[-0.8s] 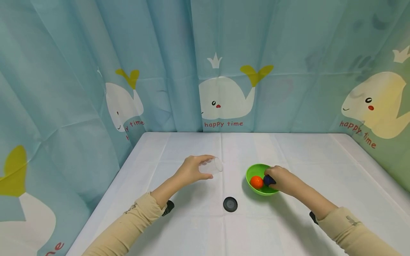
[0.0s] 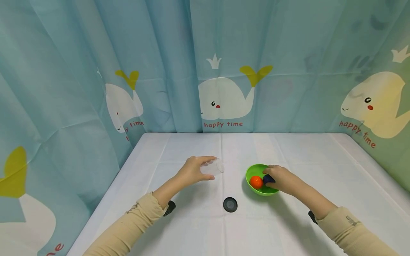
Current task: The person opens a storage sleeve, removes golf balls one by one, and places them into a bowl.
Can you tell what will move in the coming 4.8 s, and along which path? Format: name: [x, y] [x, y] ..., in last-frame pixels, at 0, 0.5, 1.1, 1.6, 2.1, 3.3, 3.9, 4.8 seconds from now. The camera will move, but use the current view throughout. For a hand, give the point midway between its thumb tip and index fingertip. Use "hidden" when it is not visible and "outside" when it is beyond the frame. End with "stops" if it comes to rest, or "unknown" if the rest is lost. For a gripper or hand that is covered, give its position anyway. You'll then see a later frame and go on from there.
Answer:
clear plastic storage tube: [208, 167] [208, 167] [210, 164] [214, 160] [218, 157] [219, 155] [219, 154] [216, 153]
orange golf ball: hidden hidden hidden hidden hidden [204, 148] [227, 158] [239, 160]
left hand: [215, 169] [216, 168] [219, 164] [224, 161] [229, 160] [233, 161] [230, 161] [229, 158]
right hand: [265, 182] [263, 173] [259, 159] [255, 154] [246, 155] [241, 157] stops

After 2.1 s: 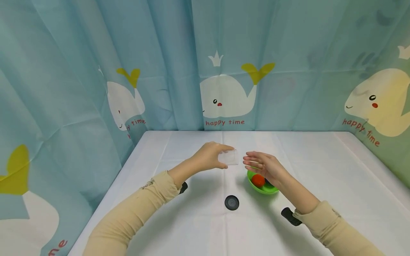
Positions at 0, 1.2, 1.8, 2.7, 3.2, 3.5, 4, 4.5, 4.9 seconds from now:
clear plastic storage tube: [220, 156] [221, 153] [220, 152] [218, 151] [214, 153] [212, 155] [208, 158] [205, 162] [203, 167]
orange golf ball: hidden [205, 147] [228, 157] [240, 159] [243, 159] [247, 159] [253, 158] [258, 159] [261, 163]
left hand: [231, 159] [235, 160] [232, 160] [230, 157] [224, 156] [221, 157] [215, 158] [211, 160] [206, 162]
right hand: [248, 154] [243, 156] [241, 156] [242, 154] [243, 155] [247, 156] [253, 155] [257, 157] [259, 161]

